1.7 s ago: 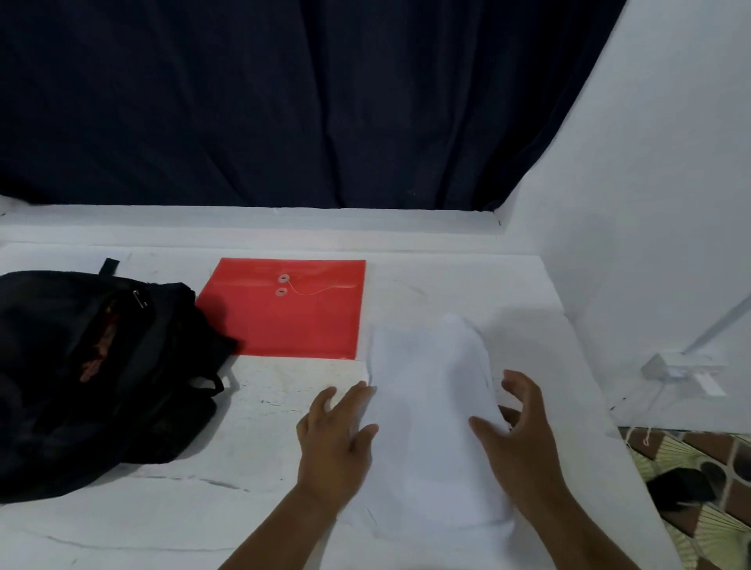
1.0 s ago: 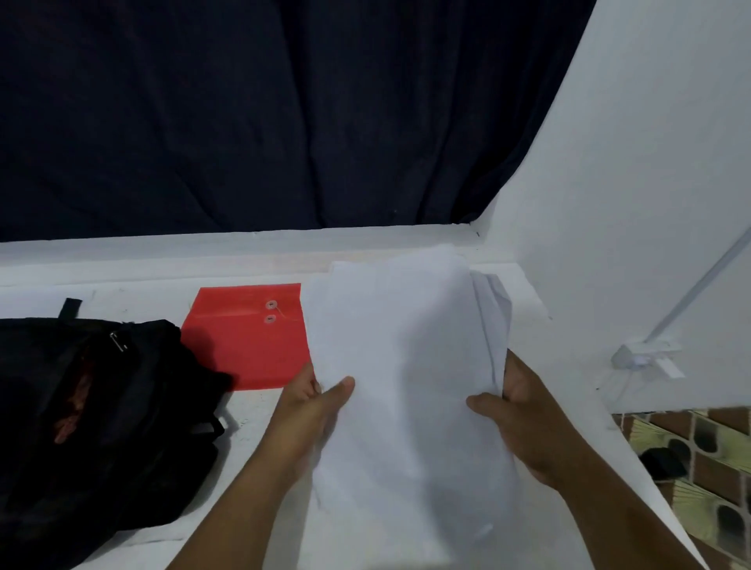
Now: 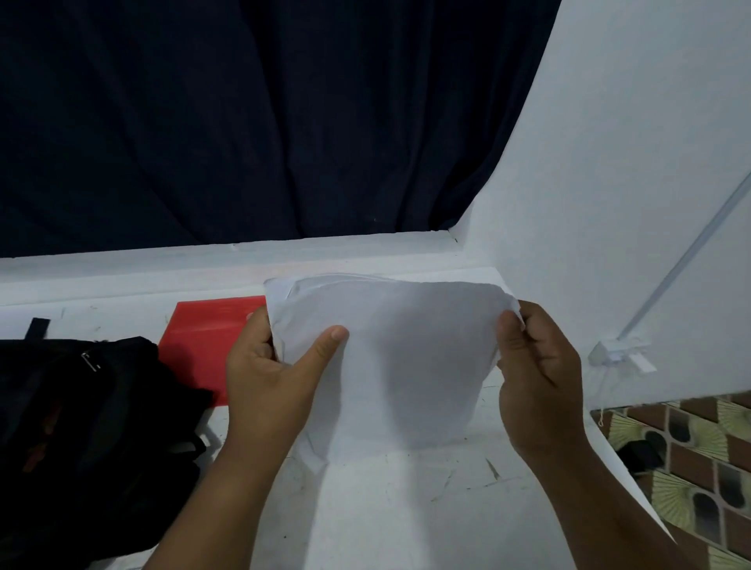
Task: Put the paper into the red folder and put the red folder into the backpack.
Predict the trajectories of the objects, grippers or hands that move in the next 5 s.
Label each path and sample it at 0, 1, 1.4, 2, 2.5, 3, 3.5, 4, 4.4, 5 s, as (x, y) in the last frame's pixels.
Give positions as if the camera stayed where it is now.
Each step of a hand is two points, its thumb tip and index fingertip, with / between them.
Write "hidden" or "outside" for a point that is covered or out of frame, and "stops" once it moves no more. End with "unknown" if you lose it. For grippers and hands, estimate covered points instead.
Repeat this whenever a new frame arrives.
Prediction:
stack of white paper: (393, 358) (375, 361) (381, 360) (390, 355) (396, 384) (405, 344) (387, 381) (407, 419) (406, 424) (429, 369)
left hand: (340, 332)/(313, 302) (330, 326)/(311, 313) (312, 319)/(302, 295) (325, 327)/(321, 308) (329, 362)/(322, 344) (343, 374)/(342, 366) (347, 411)/(331, 378) (363, 442)/(357, 419) (371, 450)/(360, 426) outside/(145, 554)
right hand: (504, 313)/(478, 314) (449, 316)/(460, 293) (493, 304)/(478, 290) (439, 339)/(475, 305) (457, 365)/(468, 341) (476, 355)/(495, 339) (470, 386)/(467, 376) (470, 430)/(476, 389) (476, 440)/(472, 406) (274, 523)/(261, 519)

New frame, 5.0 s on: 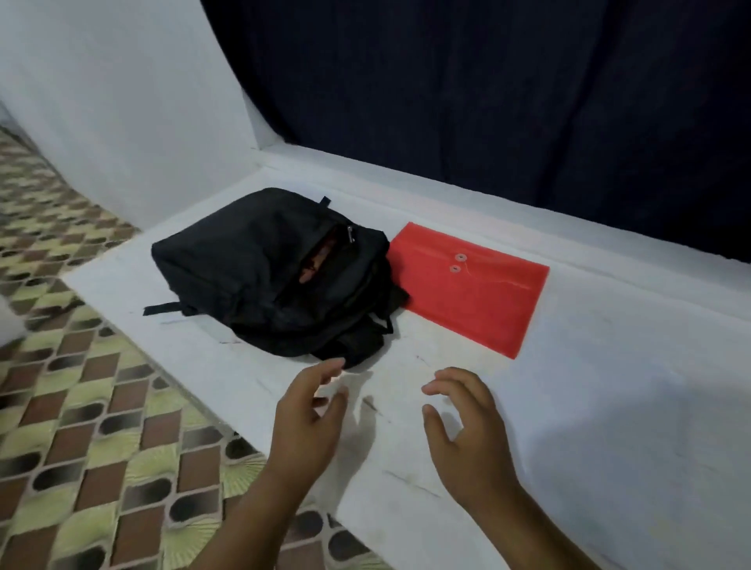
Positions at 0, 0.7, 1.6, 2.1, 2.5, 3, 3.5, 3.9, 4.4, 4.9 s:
white sheet of paper: hidden (140, 322) (202, 286) (213, 287) (160, 230) (136, 139) (192, 182) (253, 219) (234, 207) (234, 207)
white sheet of paper: hidden hidden (175, 171) (175, 171) (175, 171) (175, 171) (175, 171) (175, 171) (240, 202) (249, 193)
black backpack: (276, 273) (276, 273) (238, 216) (218, 202) (189, 195) (119, 208) (119, 208) (119, 208) (119, 208) (170, 226)
left hand: (340, 389)/(344, 364) (121, 343)/(121, 319) (175, 266)/(162, 259) (173, 245)/(175, 248) (100, 207)/(105, 205) (81, 146)/(78, 132) (165, 187)/(166, 177) (172, 182)/(173, 195) (221, 212)/(212, 209) (214, 205)/(214, 207)
right hand: (425, 407)/(420, 396) (194, 344)/(195, 299) (248, 202)/(254, 188) (269, 182)/(271, 175) (262, 197)/(263, 181) (205, 264)/(224, 244) (193, 199)/(207, 201) (272, 225)/(298, 215) (196, 171)/(206, 160) (191, 203)/(193, 212)

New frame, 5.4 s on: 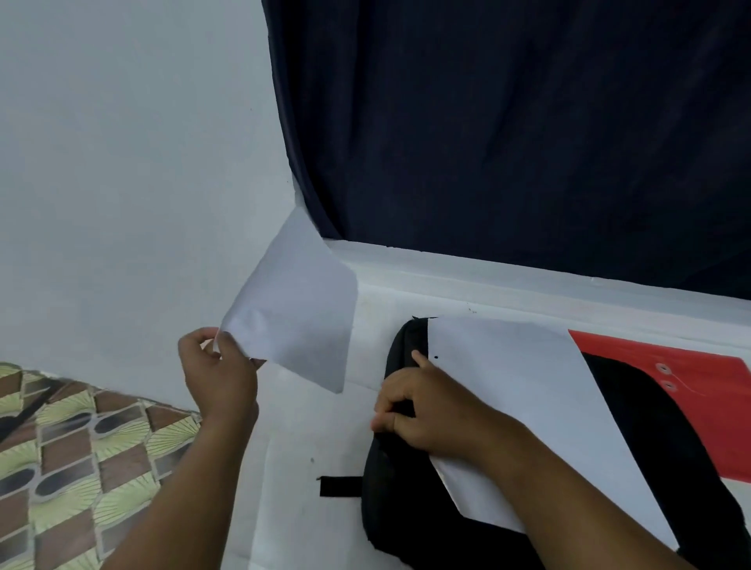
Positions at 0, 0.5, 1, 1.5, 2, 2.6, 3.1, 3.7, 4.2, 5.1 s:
white sheet of paper: (540, 417) (540, 417) (716, 486) outside outside outside hidden hidden hidden hidden
white sheet of paper: (299, 303) (397, 304) (523, 432) (645, 471) outside outside outside hidden hidden hidden
black backpack: (446, 529) outside stops
left hand: (222, 336)/(219, 334) (350, 376)/(316, 326) (478, 476)/(463, 423) (541, 480)/(548, 442) outside outside outside outside outside outside
right hand: (373, 416)/(379, 424) (545, 377)/(544, 363) (611, 481)/(647, 446) outside outside outside outside outside outside outside

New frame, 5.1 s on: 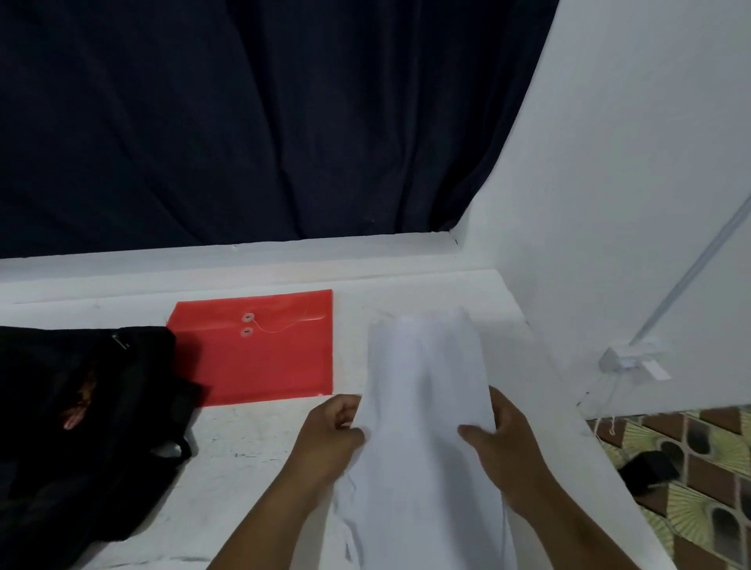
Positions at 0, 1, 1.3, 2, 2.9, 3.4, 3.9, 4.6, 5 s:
stack of white paper: (422, 447) (403, 369) (405, 341) (402, 357) (401, 359) (421, 377) (457, 415) (470, 402) (470, 402)
black backpack: (80, 437) (80, 437) (80, 437) (80, 437) (80, 437) (80, 437) (80, 437) (80, 437) outside
left hand: (357, 443)/(374, 411) (342, 391)/(326, 355) (333, 375)/(320, 332) (339, 420)/(330, 401) (343, 438)/(345, 421) (356, 447)/(363, 416) (417, 471)/(401, 415) (170, 521)/(94, 446) outside
right hand: (464, 434)/(459, 398) (456, 384)/(477, 351) (475, 374)/(480, 346) (456, 421)/(461, 401) (458, 441)/(460, 410) (497, 442)/(484, 412) (534, 470)/(540, 426) (251, 465)/(241, 427) (135, 481)/(127, 444)

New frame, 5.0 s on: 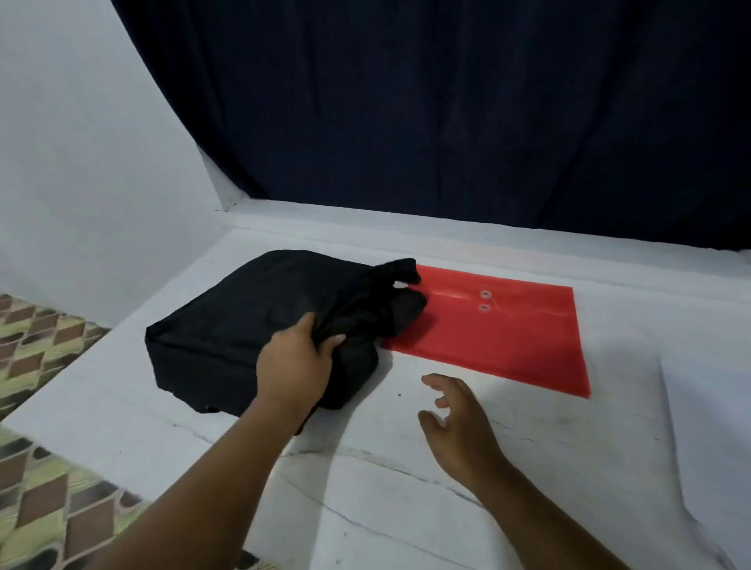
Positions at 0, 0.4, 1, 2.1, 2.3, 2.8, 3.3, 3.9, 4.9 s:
black backpack: (270, 329) (237, 286) (241, 289) (437, 349) stops
red folder: (490, 324) (486, 325) (463, 406) (511, 408) (503, 400) (509, 443) (520, 493) (502, 481) (519, 477)
left hand: (339, 331)/(316, 340) (242, 229)/(240, 231) (309, 250)/(301, 246) (442, 454)/(441, 431) (468, 470)/(451, 451) (512, 459)/(511, 447) (572, 511)/(532, 446) (587, 522)/(556, 455) (581, 512)/(572, 471)
right hand: (422, 410)/(419, 376) (442, 378)/(458, 349) (485, 432)/(480, 393) (539, 441)/(536, 418) (526, 458)/(536, 409) (611, 443)/(589, 441) (679, 444)/(659, 454) outside/(649, 547) outside

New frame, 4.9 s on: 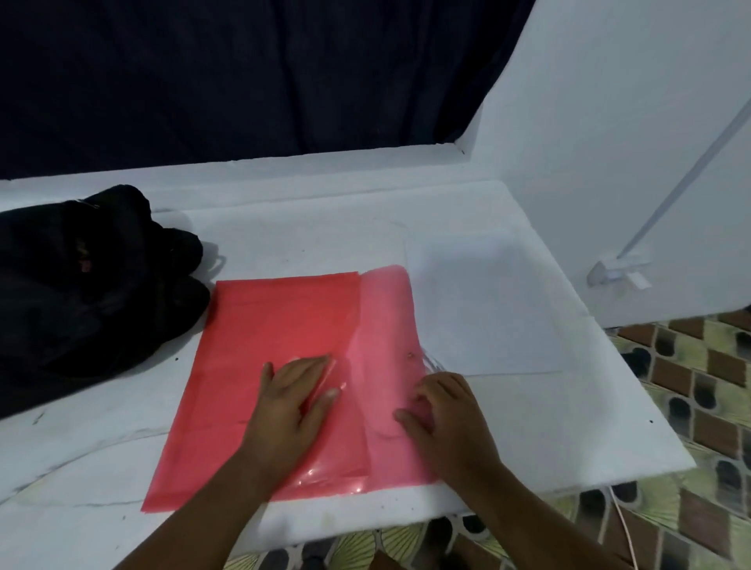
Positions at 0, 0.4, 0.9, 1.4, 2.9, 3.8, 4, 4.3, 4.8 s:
stack of white paper: (483, 303) (483, 303) (483, 303) (483, 303) (480, 296) (422, 305) (421, 270) (511, 216) (541, 282)
red folder: (282, 382) (285, 392) (280, 394) (268, 392) (283, 395) stops
left hand: (332, 386)/(330, 357) (335, 391)/(341, 369) (338, 391)/(346, 369) (346, 417)/(346, 402) (409, 416)/(382, 356) (381, 341)/(365, 319) (370, 298)/(361, 284) (469, 263)/(450, 237) (505, 287)/(480, 258)
right hand: (399, 411)/(415, 407) (417, 404)/(407, 393) (484, 398)/(459, 395) (503, 342)/(553, 320) (527, 323)/(521, 304) (489, 344)/(481, 318) (505, 323)/(500, 305) (576, 305)/(605, 273) (619, 324)/(638, 296)

